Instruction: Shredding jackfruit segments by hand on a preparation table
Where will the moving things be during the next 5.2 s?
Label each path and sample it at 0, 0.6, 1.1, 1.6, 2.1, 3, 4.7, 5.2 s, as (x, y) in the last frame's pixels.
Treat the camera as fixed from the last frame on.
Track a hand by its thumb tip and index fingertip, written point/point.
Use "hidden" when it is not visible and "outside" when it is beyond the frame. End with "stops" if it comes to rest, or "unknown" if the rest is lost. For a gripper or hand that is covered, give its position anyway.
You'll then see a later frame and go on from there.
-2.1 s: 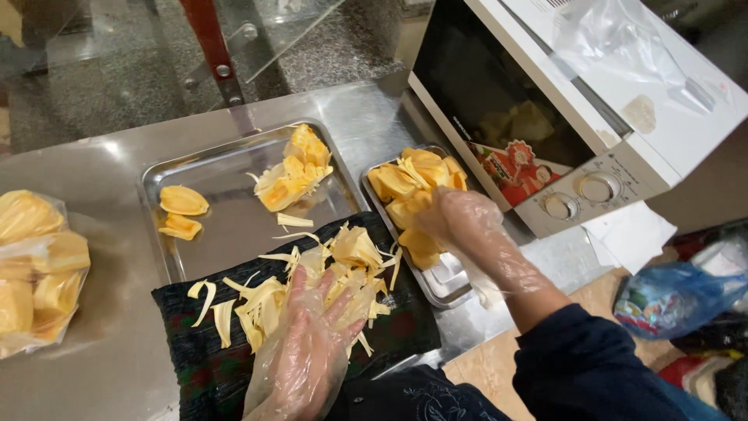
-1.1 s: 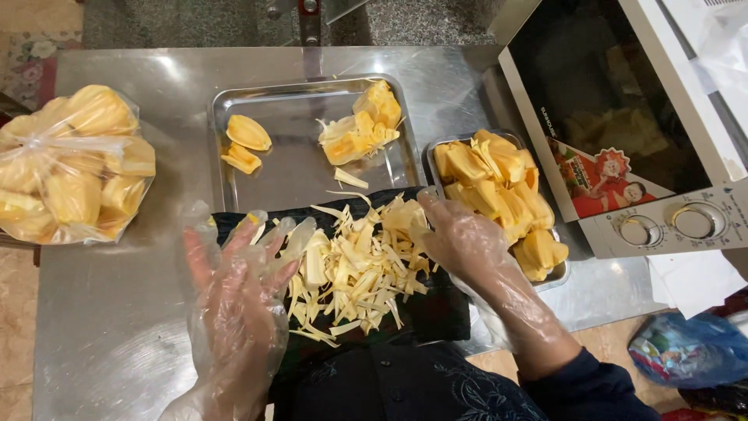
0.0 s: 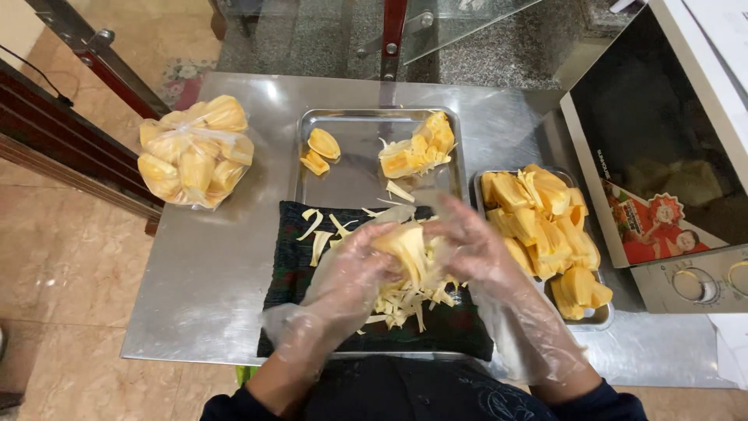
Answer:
jackfruit segment with pale fibrous strands: (403, 248) (391, 242) (395, 268) (370, 252) (381, 269) (376, 259) (312, 248) (368, 252)
left hand: (388, 258)/(395, 226) (411, 220)/(400, 217) (392, 258)/(390, 235) (386, 247)/(374, 221) (386, 262)/(388, 237) (386, 265)/(369, 228) (327, 253)/(352, 233) (365, 262)/(367, 261)
right hand: (438, 261)/(444, 188) (422, 262)/(424, 235) (444, 223)/(442, 226) (421, 275)/(400, 219) (426, 237)/(417, 230) (407, 269)/(404, 255) (422, 255)/(428, 239) (395, 252)/(392, 245)

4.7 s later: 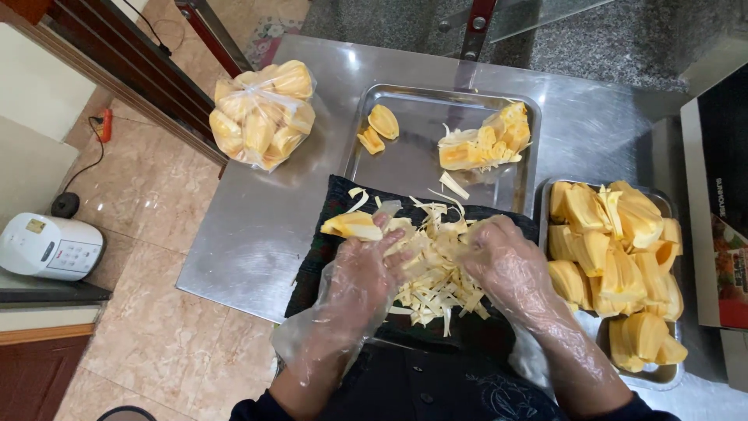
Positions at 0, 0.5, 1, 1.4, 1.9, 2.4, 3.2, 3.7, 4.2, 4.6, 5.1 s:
jackfruit segment with pale fibrous strands: (352, 227) (409, 242) (381, 237) (403, 241) (415, 250) (403, 243) (417, 252) (419, 254) (417, 254) (418, 258) (418, 261)
left hand: (360, 238)/(389, 223) (398, 254)/(399, 254) (384, 248)/(421, 240) (396, 257)/(411, 256) (409, 271)/(423, 269) (393, 247)/(399, 242) (401, 245)/(417, 219) (408, 251)/(420, 231) (404, 242)/(413, 228) (408, 246)/(416, 230) (409, 247)/(413, 232)
right hand: (457, 261)/(468, 247) (426, 254)/(425, 246) (473, 240)/(473, 239) (438, 262)/(437, 244) (435, 260)/(438, 254) (475, 262)/(482, 257) (439, 280)/(445, 266) (444, 273)/(446, 273) (442, 280)/(444, 269) (439, 286)/(448, 277) (442, 285)/(447, 278)

